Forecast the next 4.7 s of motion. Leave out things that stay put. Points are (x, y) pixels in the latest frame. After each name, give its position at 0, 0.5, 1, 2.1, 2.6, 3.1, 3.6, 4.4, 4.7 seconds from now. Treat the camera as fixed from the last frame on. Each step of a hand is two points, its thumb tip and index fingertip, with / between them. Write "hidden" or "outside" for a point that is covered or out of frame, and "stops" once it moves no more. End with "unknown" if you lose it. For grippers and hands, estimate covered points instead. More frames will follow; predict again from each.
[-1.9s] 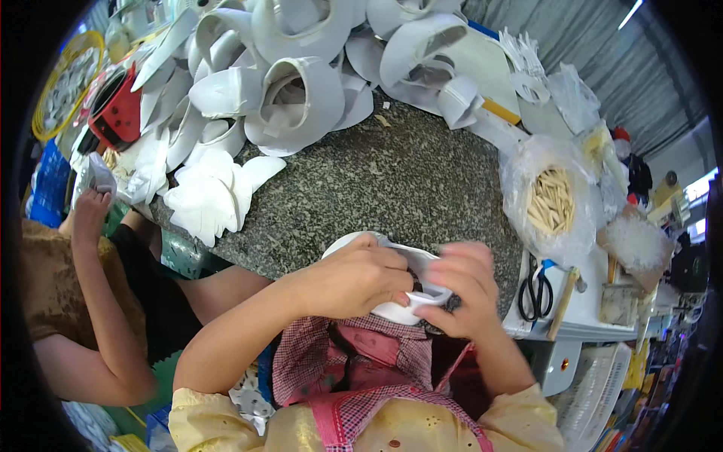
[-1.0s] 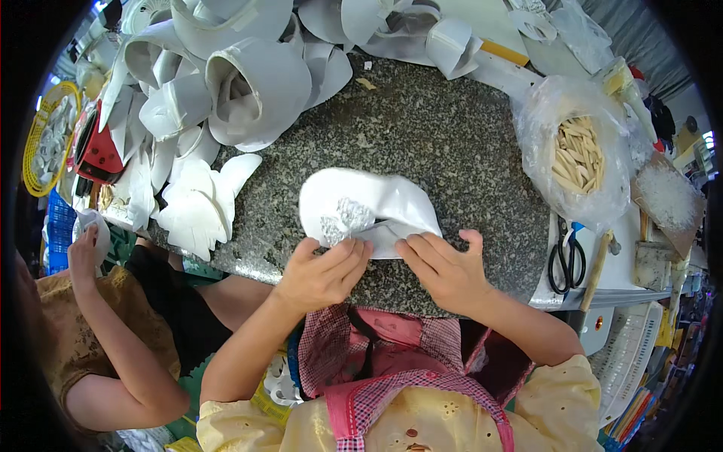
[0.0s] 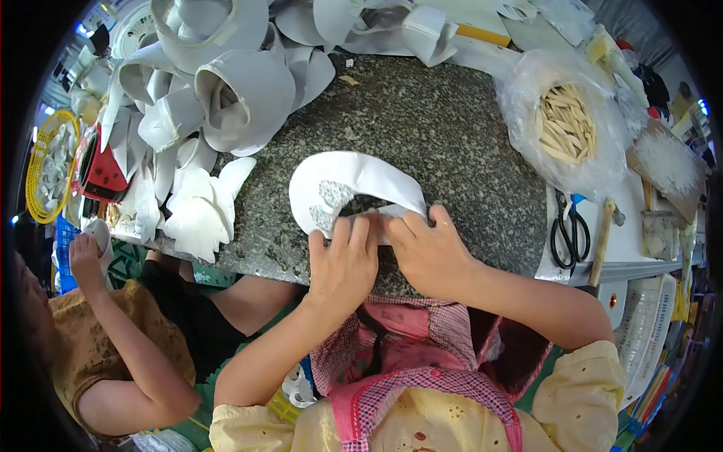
white shoe upper with sparkly bow: (355, 190) (375, 178) (393, 181) (391, 160) (395, 111) (367, 198) (359, 200) (362, 190) (364, 189)
left hand: (366, 247)/(365, 220) (384, 245)/(390, 219) (383, 252)/(388, 220) (382, 227)/(388, 220) (397, 272)/(408, 235) (371, 273)/(379, 226) (324, 245)/(341, 221) (345, 247)/(345, 227) (342, 236)/(342, 226)
right hand: (403, 258)/(404, 245) (437, 252)/(420, 229) (432, 246)/(423, 208) (437, 227)/(409, 195) (407, 177)/(400, 162) (417, 245)/(400, 217) (410, 211)/(410, 203) (368, 245)/(367, 228) (365, 232)/(371, 219)

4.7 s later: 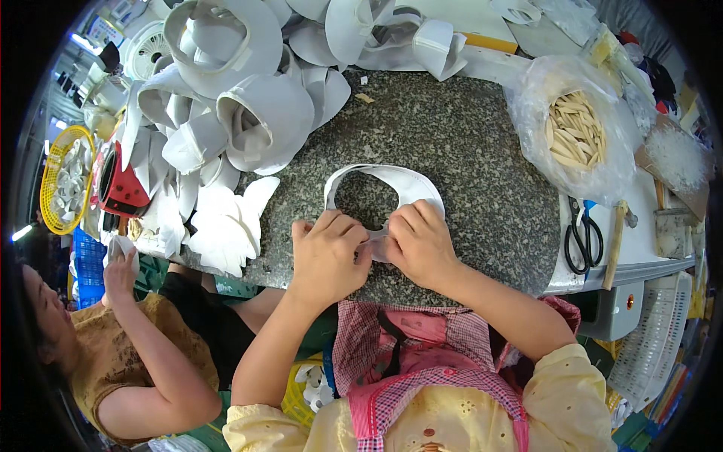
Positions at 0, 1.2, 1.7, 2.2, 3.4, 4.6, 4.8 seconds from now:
white shoe upper with sparkly bow: (384, 203) (376, 217) (376, 213) (343, 193) (355, 194) (395, 199) (396, 195)
left hand: (363, 249)/(364, 239) (344, 276)/(348, 238) (351, 263)/(347, 245) (339, 247)/(325, 229) (341, 221)/(336, 211) (377, 233)/(377, 221) (377, 227)/(375, 219)
right hand: (386, 245)/(392, 232) (384, 284)/(361, 247) (390, 263)/(387, 252) (342, 227)/(349, 214) (366, 279)/(361, 250) (392, 292)/(391, 245) (392, 290)/(389, 243)

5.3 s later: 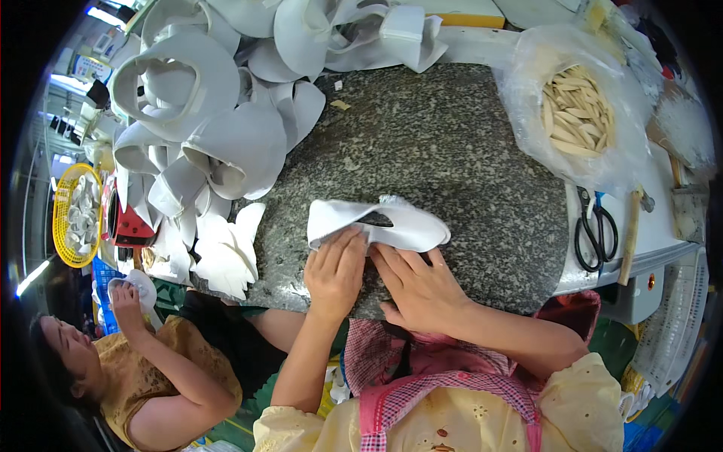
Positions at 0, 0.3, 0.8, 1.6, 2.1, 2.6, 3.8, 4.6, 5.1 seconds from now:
white shoe upper with sparkly bow: (378, 224) (381, 221) (385, 219) (390, 216) (424, 226) (415, 299) (326, 429) hidden hidden
white shoe upper: (411, 38) (411, 38) (411, 38) (411, 38) (411, 38) (411, 38) (411, 38) (430, 42) (540, 143)
left hand: (359, 246)/(359, 236) (361, 256)/(364, 244) (366, 271)/(364, 244) (354, 272)/(365, 251) (375, 252)/(396, 216) (379, 289)/(379, 254) (318, 414)/(310, 415) (371, 130)/(370, 104) (447, 167)/(456, 93)
right hand: (388, 305)/(381, 255) (388, 306)/(382, 261) (406, 260)/(378, 234) (469, 241)/(453, 227) (468, 197)/(431, 186) (458, 291)/(439, 270) (367, 276)/(354, 246) (426, 50)/(433, 40) (647, 140)/(598, 101)

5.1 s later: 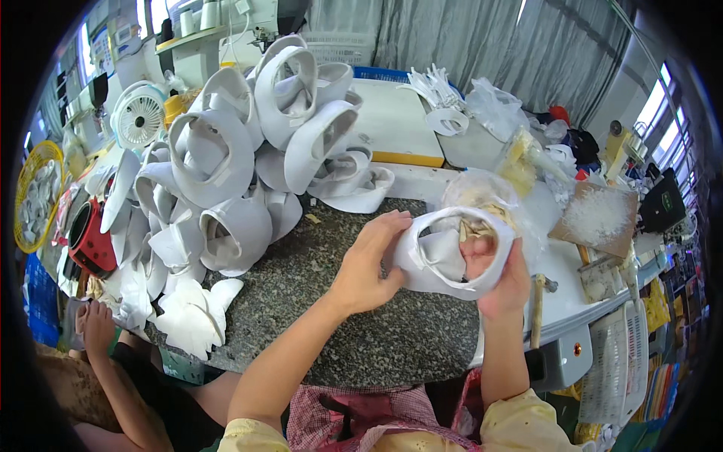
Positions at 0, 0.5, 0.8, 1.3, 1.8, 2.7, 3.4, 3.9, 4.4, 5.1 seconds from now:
white shoe upper: (452, 253) (395, 316) (373, 311) (351, 320) (352, 335) (358, 322) (351, 327) (352, 317) (352, 311) (345, 313)
flat white crescent stiffener: hidden hidden hidden hidden hidden hidden hidden hidden (188, 306) (130, 313)
left hand: (392, 271)/(405, 224) (380, 348)/(378, 319) (358, 364)/(356, 322) (335, 349)/(341, 330) (361, 331)/(358, 333) (336, 338)/(336, 332) (335, 364)/(343, 344) (288, 365)/(289, 354) (213, 328)/(207, 317) (113, 325)/(117, 320)
right hand: (522, 239)/(489, 224) (440, 361)/(389, 301) (399, 313)/(393, 292) (364, 306)/(365, 295) (365, 318)/(356, 299) (362, 347)/(352, 331) (370, 355)/(358, 341) (367, 334)/(352, 326) (359, 332)/(358, 324) (227, 366)/(210, 330)

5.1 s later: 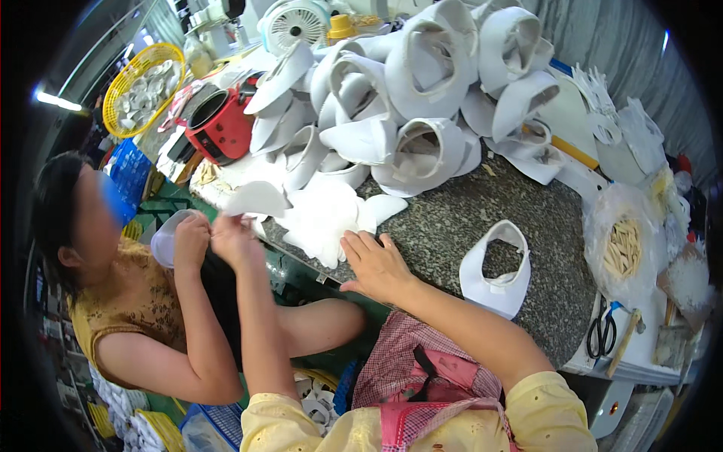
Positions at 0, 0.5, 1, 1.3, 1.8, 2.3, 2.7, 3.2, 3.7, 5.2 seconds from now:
white shoe upper: (495, 269) (495, 269) (495, 269) (495, 269) (495, 269) (489, 269) (509, 273) (537, 294) (526, 299) (498, 287)
flat white crescent stiffener: (255, 200) (271, 195) (482, 353) (492, 297) (482, 298) (482, 297) (505, 315) (532, 329) hidden hidden
left hand: (228, 207)/(235, 203) (237, 203)/(243, 201) (452, 365)/(450, 350) (477, 294)/(465, 272) (466, 296)/(455, 277) (448, 320)/(466, 296) (498, 313)/(508, 288) (500, 331)/(511, 300) (491, 308)/(499, 296) (453, 258)/(472, 232)
right hand: (346, 283)/(345, 242) (353, 280)/(351, 247) (500, 348)/(503, 344) (515, 296)/(518, 292) (504, 300)/(510, 298) (507, 301)/(524, 292) (525, 309)/(520, 276) (552, 315)/(550, 297) (536, 328)/(541, 311) (524, 298)/(531, 284)

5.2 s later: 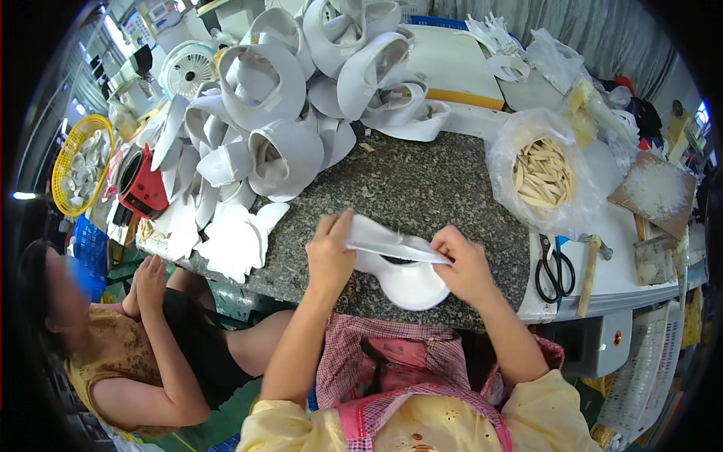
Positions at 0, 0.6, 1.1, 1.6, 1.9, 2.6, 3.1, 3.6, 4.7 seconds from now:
white shoe upper: (399, 260) (404, 227) (419, 246) (419, 229) (416, 245) (400, 257) (395, 239) (391, 251) hidden
left hand: (345, 245)/(356, 214) (379, 259)/(373, 214) (375, 239)/(375, 232) (370, 193)/(374, 198) (382, 292)/(383, 269) (386, 242)/(388, 239) (194, 257)/(187, 250) (191, 218)/(181, 217) (138, 186)/(139, 183)
right hand: (435, 262)/(436, 246) (413, 234)/(399, 236) (402, 245)/(398, 244) (446, 244)/(429, 216) (428, 295)/(427, 281) (408, 297)/(411, 292) (414, 257)/(415, 229) (425, 240)/(428, 226) (375, 173)/(370, 169)

